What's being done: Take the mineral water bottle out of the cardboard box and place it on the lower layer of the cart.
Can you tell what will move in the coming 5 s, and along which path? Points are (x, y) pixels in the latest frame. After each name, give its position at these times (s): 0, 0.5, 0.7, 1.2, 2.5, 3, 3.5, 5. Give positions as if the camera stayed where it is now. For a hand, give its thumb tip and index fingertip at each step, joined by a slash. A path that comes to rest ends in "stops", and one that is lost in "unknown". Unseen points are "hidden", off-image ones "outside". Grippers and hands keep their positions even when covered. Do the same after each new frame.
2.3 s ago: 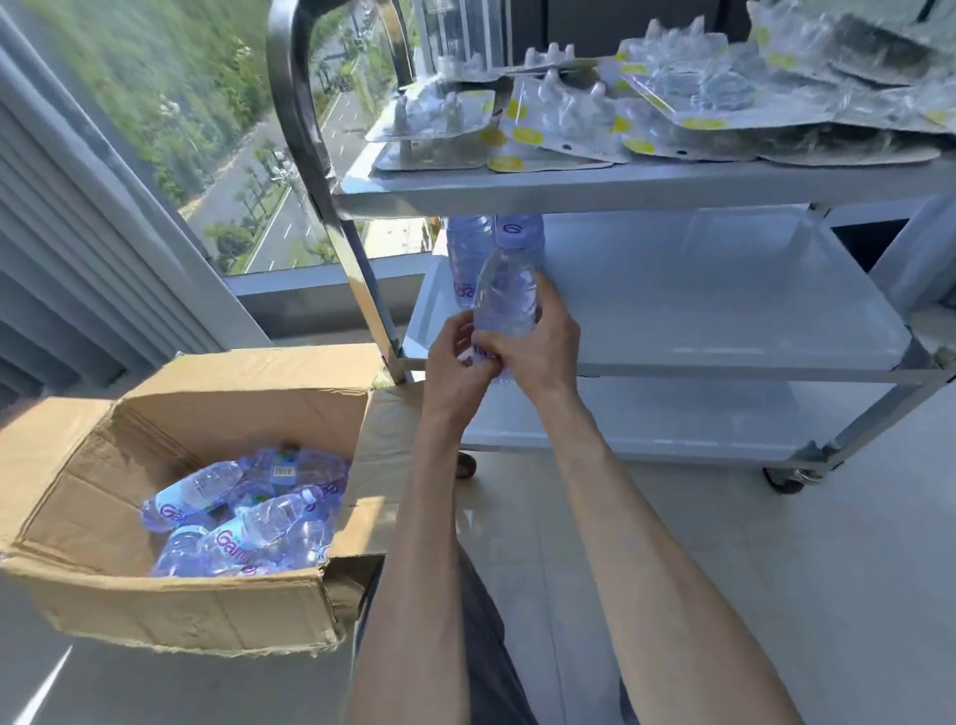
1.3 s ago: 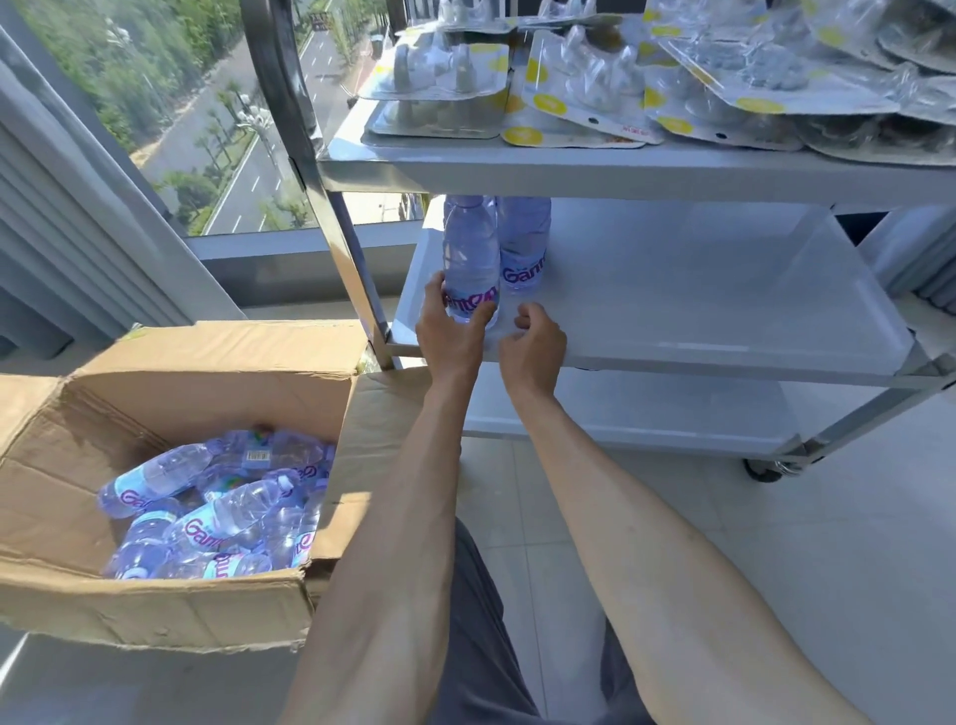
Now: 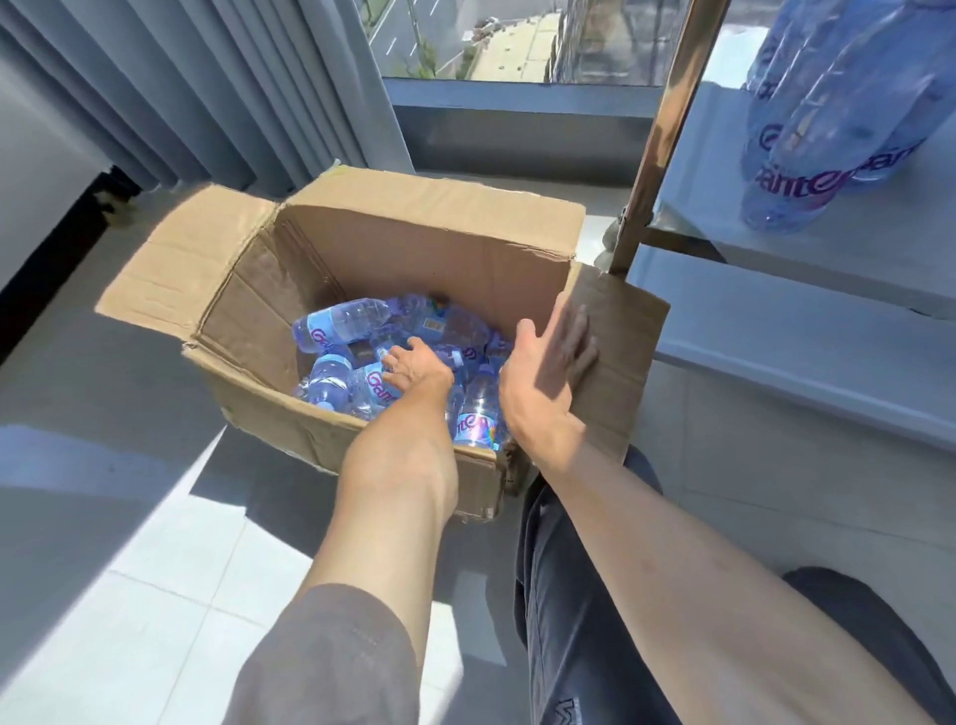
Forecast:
clear Ganten water bottle: (400, 375) (433, 352) (438, 342) (496, 267) outside outside outside outside
left hand: (437, 373)/(412, 348) (442, 374)/(418, 354) (453, 352)/(415, 345) (511, 279)/(454, 264) outside outside outside (834, 183)/(796, 139)
right hand: (537, 326)/(566, 300) (521, 343)/(533, 307) (517, 352)/(530, 297) (611, 275)/(611, 260) outside outside outside (895, 156)/outside

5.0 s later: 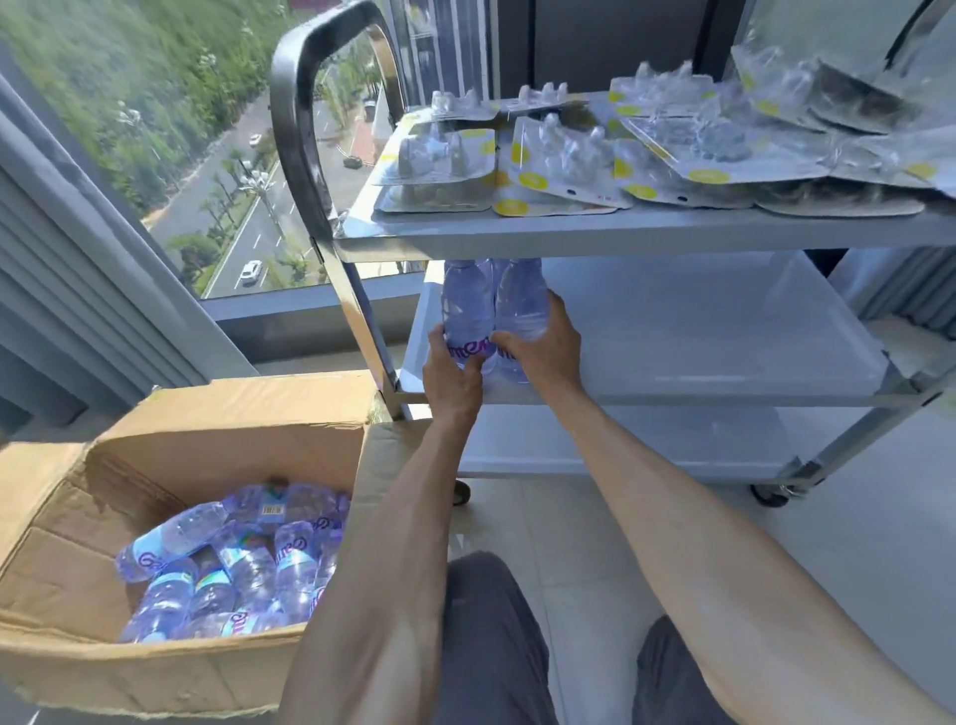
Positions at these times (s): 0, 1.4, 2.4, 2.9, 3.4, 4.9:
clear Ganten water bottle: hidden (321, 580) (335, 576) (342, 574) (299, 477) (620, 562)
open cardboard box: (202, 546) (209, 536) (218, 533) (222, 532) (200, 551) (220, 531)
left hand: (482, 350)/(453, 328) (327, 574)/(315, 573) unknown
right hand: (494, 335)/(521, 305) (330, 497)/(333, 487) unknown

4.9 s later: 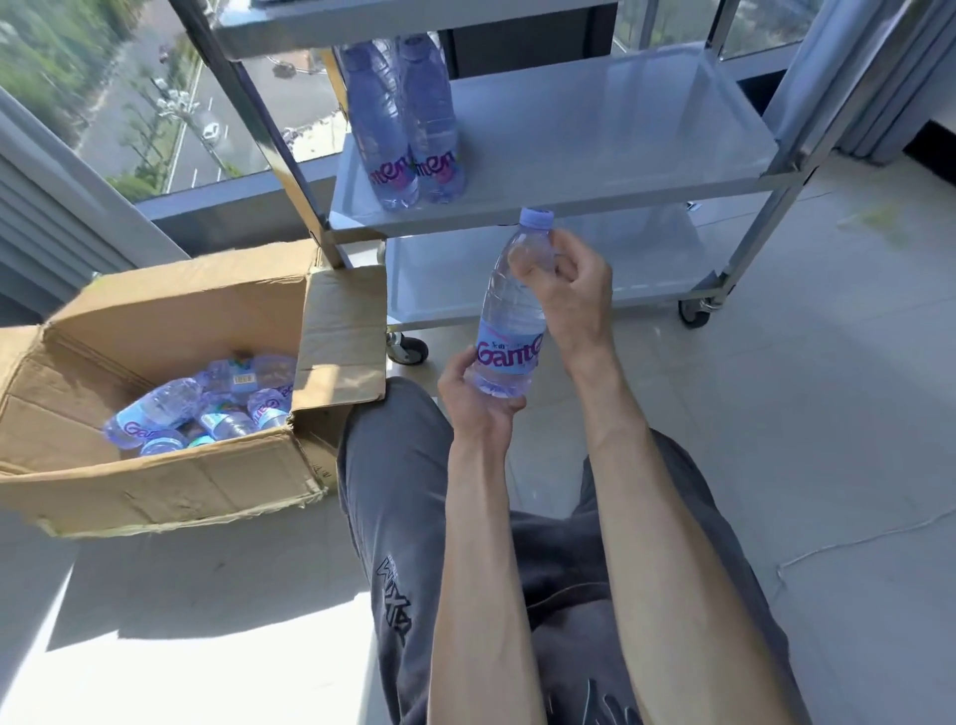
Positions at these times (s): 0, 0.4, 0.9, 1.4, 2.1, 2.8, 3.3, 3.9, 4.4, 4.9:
clear Ganten water bottle: (514, 306) (527, 244) (504, 101) (481, 111) (472, 106) stops
clear Ganten water bottle: (270, 410) (270, 410) (270, 410) (270, 410) (270, 410) (266, 409) (274, 420) (269, 412) (255, 354) (313, 236)
left hand: (487, 346)/(512, 347) (494, 287)/(510, 291) (447, 163)/(370, 158) (440, 160)/(360, 159) (374, 206)/(357, 177) (257, 397)/(254, 411) (306, 416)/(258, 443) (284, 394)/(257, 424) (226, 333)/(197, 334) (277, 194)/(242, 177)
right hand: (514, 255)/(521, 254) (493, 263)/(534, 241) (472, 134)/(518, 103) (465, 141)/(503, 97) (469, 210)/(469, 180) (288, 330)/(284, 335) (295, 331)/(278, 331) (286, 331)/(276, 328) (282, 318)/(275, 307) (275, 255)/(305, 229)

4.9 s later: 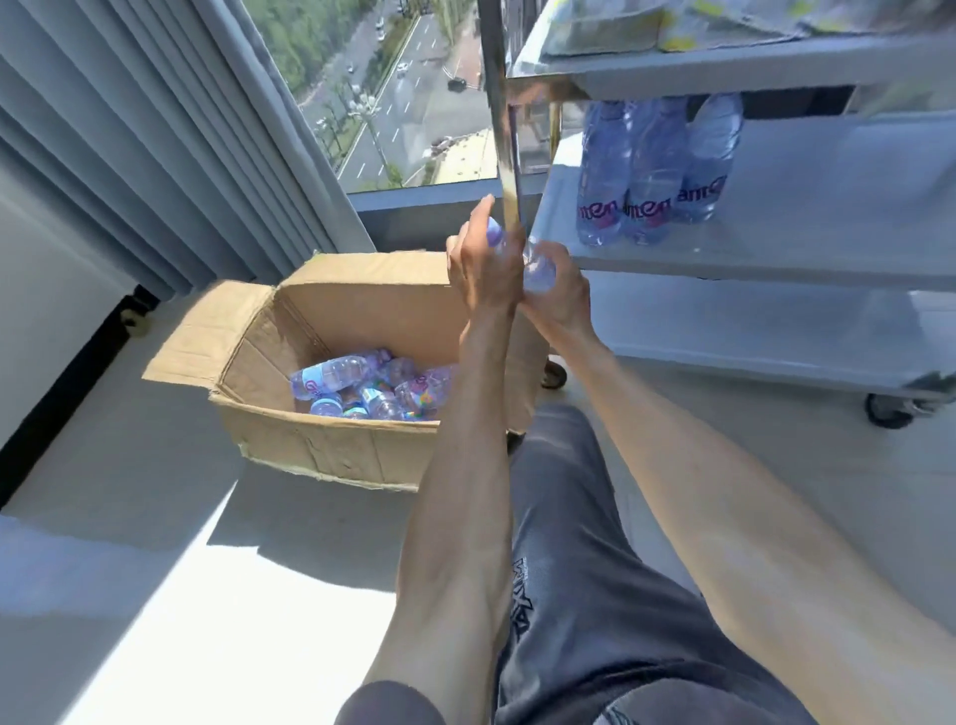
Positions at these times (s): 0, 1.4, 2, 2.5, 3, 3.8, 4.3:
clear Ganten water bottle: (523, 262) (830, 372) (771, 314) (726, 180) (715, 171) (702, 153) (701, 160)
left hand: (518, 225)/(490, 205) (794, 425)/(750, 408) (702, 352)/(723, 364) (652, 151)/(557, 185) (684, 178)/(576, 197) (669, 189)/(576, 191) (669, 190)/(577, 191)
right hand: (502, 277)/(527, 258) (826, 317)/(834, 331) (727, 324)/(747, 318) (680, 220)/(723, 190) (676, 200)/(741, 173) (680, 170)/(708, 154) (708, 192)/(717, 183)

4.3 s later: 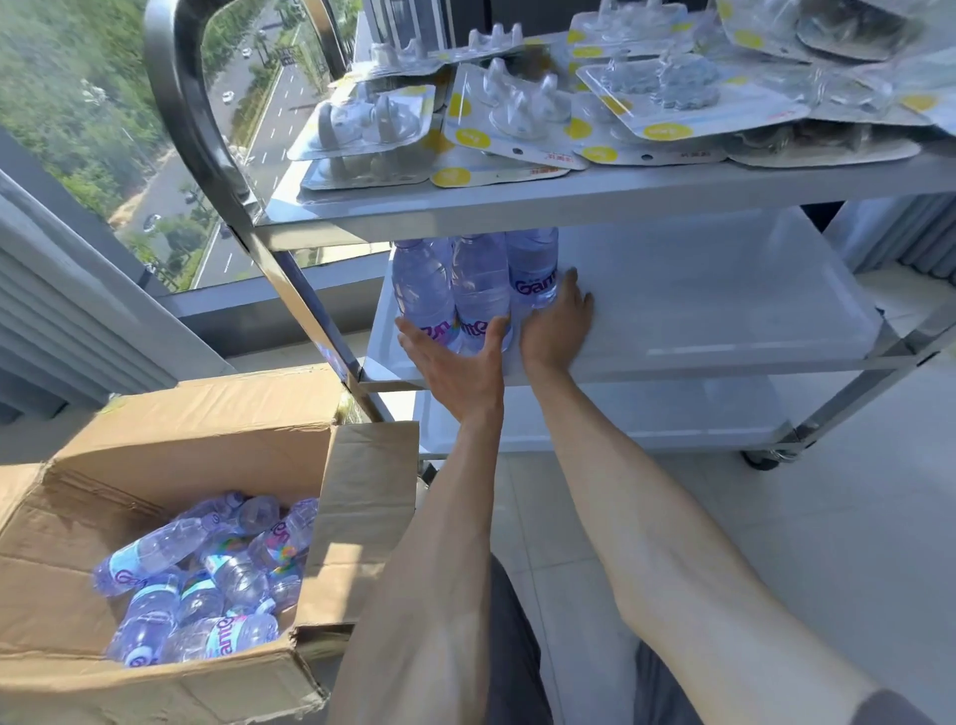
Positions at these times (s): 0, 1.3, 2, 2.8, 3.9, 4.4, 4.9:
clear Ganten water bottle: (288, 534) (299, 523) (305, 525) (265, 460) (710, 531) (718, 535) (622, 418)
left hand: (502, 313)/(402, 317) (274, 539)/(254, 533) (309, 541)/(270, 552) (255, 472)/(248, 499) (682, 585)/(689, 587) (664, 579)/(692, 586) (537, 441)/(502, 434)
right hand: (547, 302)/(558, 282) (309, 498)/(304, 485) (315, 492)/(300, 484) (333, 446)/(333, 432) (738, 471)/(744, 460) (769, 488)/(765, 497) (584, 448)/(637, 426)

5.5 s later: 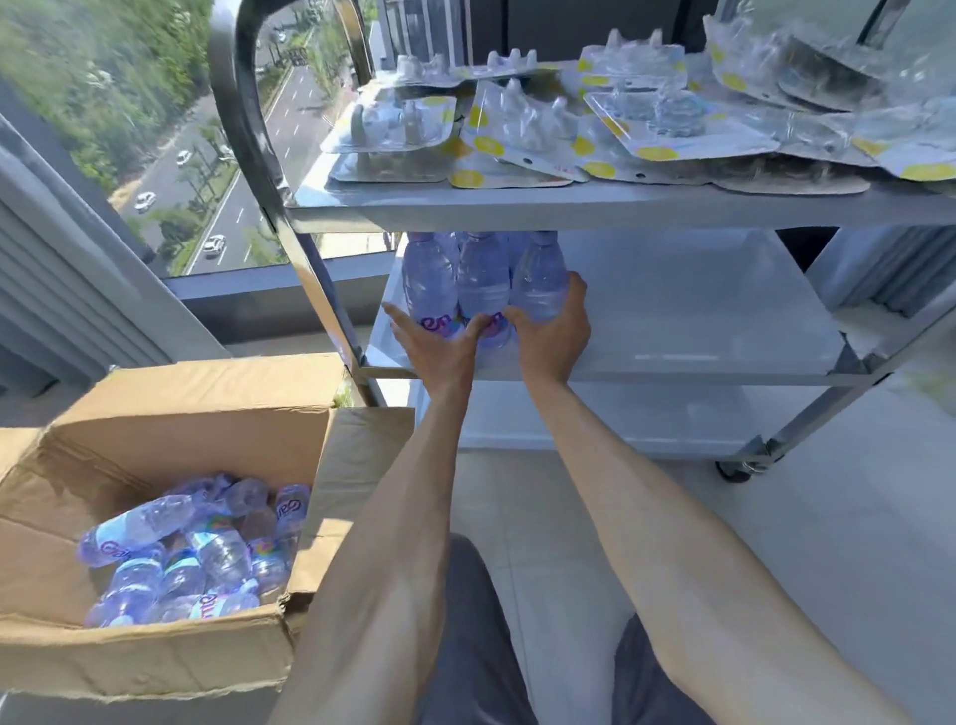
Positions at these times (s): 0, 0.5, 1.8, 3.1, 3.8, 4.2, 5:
clear Ganten water bottle: (221, 550) (221, 550) (221, 550) (233, 537) (220, 527) (269, 476) (450, 505)
left hand: (488, 310)/(391, 306) (487, 310)/(402, 301) (251, 564)/(235, 562) (262, 541)/(267, 537) (190, 497)/(167, 522) (241, 442)/(233, 468) (504, 447)/(535, 446)
right hand: (506, 309)/(549, 282) (519, 321)/(564, 290) (281, 492)/(286, 489) (280, 481)/(284, 484) (249, 455)/(261, 462) (331, 483)/(328, 467) unknown

